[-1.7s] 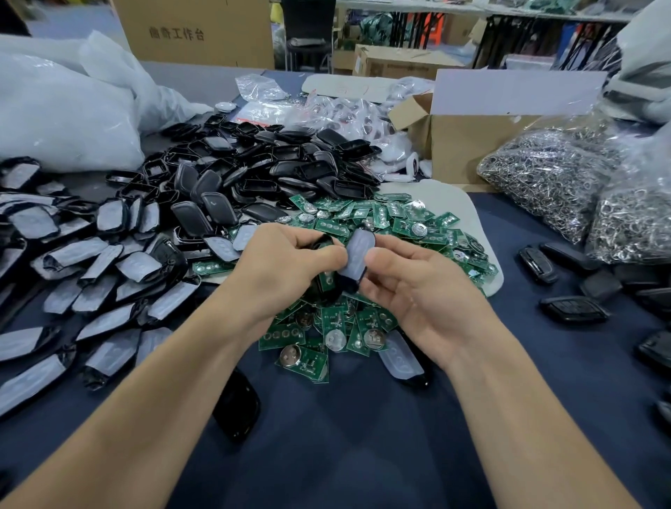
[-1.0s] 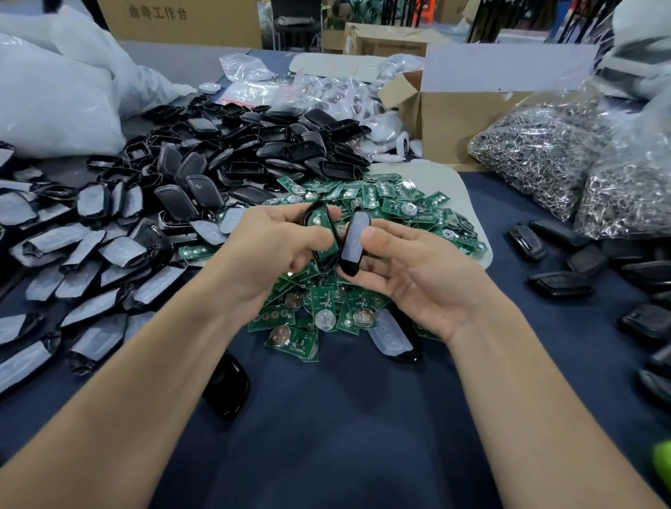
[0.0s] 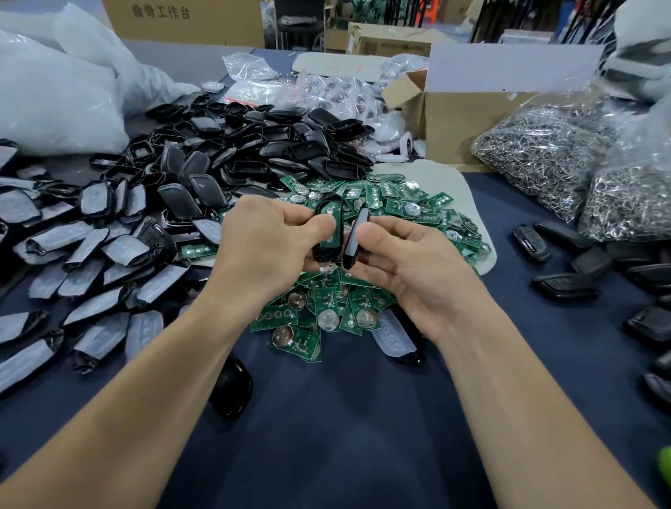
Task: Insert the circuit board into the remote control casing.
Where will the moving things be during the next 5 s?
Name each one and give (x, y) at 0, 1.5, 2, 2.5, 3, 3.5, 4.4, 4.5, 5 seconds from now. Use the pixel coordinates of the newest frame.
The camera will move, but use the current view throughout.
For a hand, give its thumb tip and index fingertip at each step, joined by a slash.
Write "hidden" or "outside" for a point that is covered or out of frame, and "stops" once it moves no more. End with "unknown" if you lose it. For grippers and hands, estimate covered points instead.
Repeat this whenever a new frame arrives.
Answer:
black casing half with green circuit board: (328, 228) (350, 230) (349, 235) (350, 234) (350, 236) (355, 233) (346, 243) (343, 238) (361, 241)
left hand: (330, 215)/(333, 227) (341, 243)/(356, 204) (351, 255)/(358, 200) (347, 259)/(356, 196) (341, 223)/(350, 213) (338, 220)/(350, 208) (334, 217)/(344, 213) (333, 215)/(343, 211) (349, 233)/(365, 221)
right hand: (360, 224)/(354, 223) (342, 232)/(353, 220) (341, 235)/(354, 222) (340, 240)/(354, 221) (333, 244)/(342, 215) (333, 242)/(346, 212) (351, 229)/(354, 221) (346, 233)/(350, 220) (360, 240)/(360, 228)

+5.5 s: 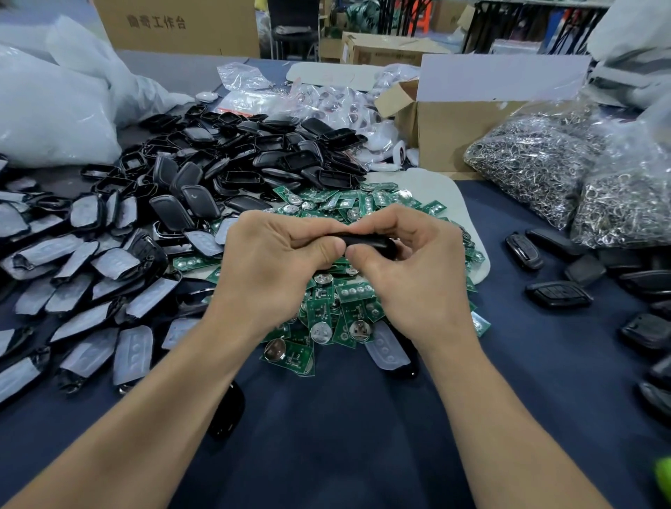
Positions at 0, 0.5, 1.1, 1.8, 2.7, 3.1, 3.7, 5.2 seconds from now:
black casing half with green circuit board: (358, 248) (363, 250) (359, 241) (351, 240) (345, 241) (344, 242) (346, 238) (335, 242)
black casing half with grey button pad: (361, 241) (366, 244) (361, 235) (352, 233) (346, 236) (345, 238) (346, 233) (335, 237)
right hand: (347, 246)/(349, 230) (346, 241)/(347, 233) (354, 240)/(352, 218) (366, 243)/(361, 216) (355, 234)/(350, 225) (353, 239)/(348, 223) (361, 245)/(361, 222) (352, 246)/(350, 226)

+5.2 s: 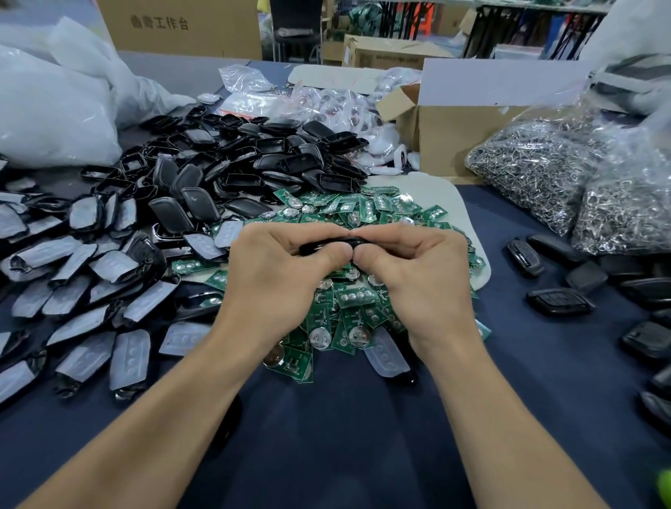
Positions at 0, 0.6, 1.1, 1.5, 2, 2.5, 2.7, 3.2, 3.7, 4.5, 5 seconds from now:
black casing half with green circuit board: (335, 247) (329, 248) (338, 243) (343, 260) (344, 244) (344, 255) (343, 258) (341, 280) (354, 245) (328, 262) (323, 259)
black casing half with grey button pad: (335, 241) (329, 243) (339, 236) (344, 251) (349, 235) (350, 247) (348, 254) (344, 274) (356, 239) (330, 257) (324, 256)
left hand: (348, 247)/(352, 228) (348, 251)/(346, 231) (349, 250)/(348, 221) (342, 245)/(357, 229) (336, 229)/(350, 221) (349, 237)/(349, 219) (344, 227)/(353, 247) (358, 234)/(337, 286) (364, 250)/(359, 234) (374, 242)/(368, 256) (338, 231)/(351, 273)
right hand: (352, 251)/(350, 231) (347, 254)/(345, 241) (350, 247)/(349, 235) (352, 247)/(333, 248) (344, 253)/(345, 227) (355, 254)/(351, 228) (356, 253)/(349, 233) (345, 268)/(337, 253) (362, 253)/(359, 233) (335, 268)/(346, 263) (327, 288)/(340, 278)

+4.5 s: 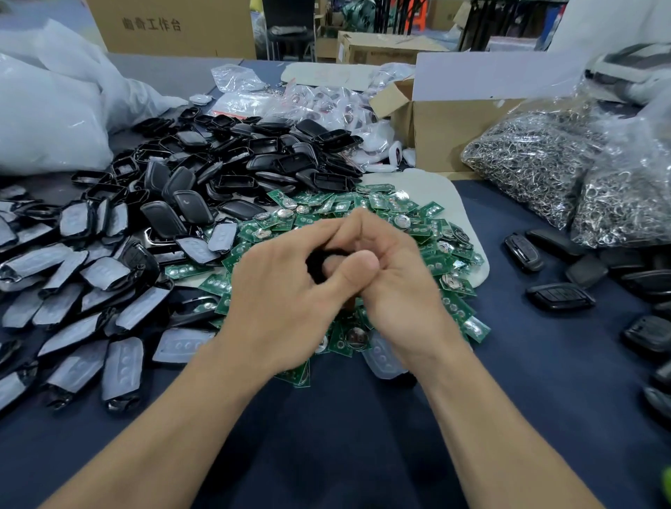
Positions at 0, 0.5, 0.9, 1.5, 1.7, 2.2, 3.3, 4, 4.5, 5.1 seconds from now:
black casing half with green circuit board: (322, 264) (315, 262) (331, 268) (339, 250) (330, 243) (333, 247) (334, 244) (315, 232) (316, 278) (316, 278)
black casing half with grey button pad: (324, 259) (317, 259) (333, 261) (345, 248) (336, 240) (339, 243) (341, 243) (366, 230) (360, 233) (321, 251)
left hand: (368, 243)/(363, 257) (330, 233)/(346, 275) (328, 237)/(343, 233) (333, 255)/(343, 225) (333, 260)/(341, 228) (333, 261)/(337, 232) (338, 260)/(344, 230) (301, 241)/(317, 240) (305, 237)/(298, 210) (321, 246)/(315, 222)
right hand: (329, 270)/(340, 265) (322, 291)/(333, 281) (342, 249)/(348, 248) (353, 244)/(351, 225) (333, 274)/(330, 222) (337, 274)/(334, 230) (339, 278)/(333, 240) (367, 254)/(342, 224) (363, 256)/(336, 229) (320, 266)/(317, 248)

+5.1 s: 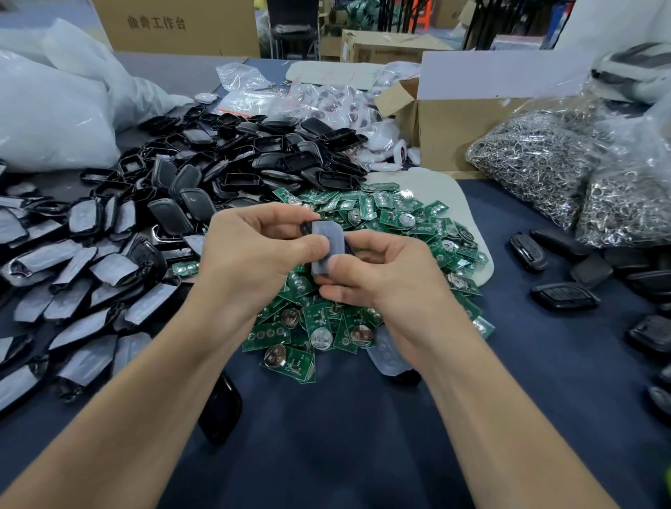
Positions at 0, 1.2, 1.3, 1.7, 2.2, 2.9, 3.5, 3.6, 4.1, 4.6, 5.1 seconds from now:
black casing half with green circuit board: (316, 279) (316, 279) (316, 279) hidden hidden (332, 276) (337, 253) (330, 243) (327, 245) (331, 244) (335, 247)
black casing half with grey button pad: (327, 249) (335, 254) (339, 253) (337, 270) (337, 256) (376, 228) (374, 226) (373, 226) (345, 240) (339, 243) (342, 246)
left hand: (326, 244)/(321, 220) (320, 241)/(327, 230) (330, 242)/(336, 232) (331, 260)/(344, 249) (342, 253)/(352, 208) (325, 291)/(339, 255) (339, 251)/(341, 219) (319, 228)/(327, 211) (325, 235)/(331, 206) (341, 255)/(337, 210) (345, 246)/(338, 217)
right hand: (326, 264)/(323, 246) (345, 257)/(336, 251) (349, 258)/(338, 249) (339, 265)/(318, 276) (338, 265)/(316, 243) (381, 238)/(354, 224) (379, 235)/(350, 220) (378, 235)/(351, 221) (333, 267)/(334, 232) (325, 278)/(331, 240) (325, 280)/(326, 238)

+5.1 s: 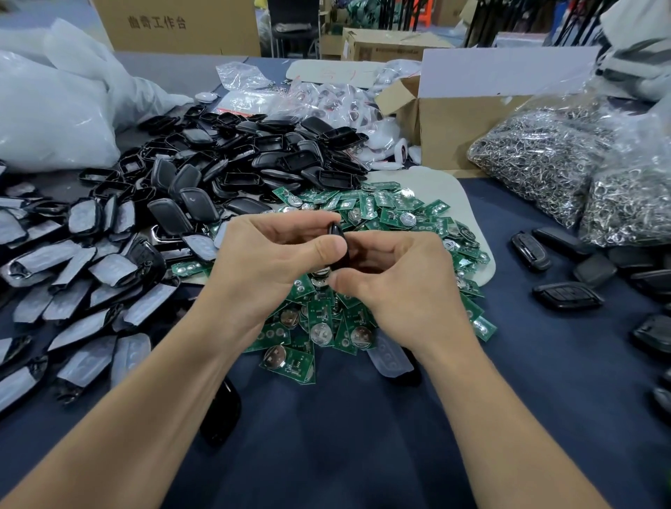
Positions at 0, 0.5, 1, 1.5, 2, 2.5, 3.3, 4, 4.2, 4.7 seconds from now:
black casing half with green circuit board: (334, 247) (331, 243) (350, 247) (351, 240) (356, 243) (358, 240) (341, 252) (331, 238) (326, 235) (296, 210)
black casing half with grey button pad: (342, 246) (338, 237) (354, 241) (356, 234) (359, 237) (362, 234) (346, 246) (337, 236) (337, 237) (361, 227)
left hand: (345, 245)/(338, 216) (320, 237)/(325, 216) (337, 242)/(340, 223) (333, 234)/(338, 220) (336, 239)/(342, 223) (339, 236)/(345, 218) (325, 216)/(332, 213) (335, 243)/(337, 223) (326, 232)/(332, 219) (274, 194)/(310, 187)
right hand: (325, 280)/(326, 238) (326, 260)/(326, 223) (342, 251)/(341, 228) (343, 247)/(347, 223) (345, 242)/(349, 220) (348, 242)/(353, 217) (348, 234)/(340, 224) (327, 271)/(332, 235) (330, 260)/(329, 235) (367, 236)/(332, 234)

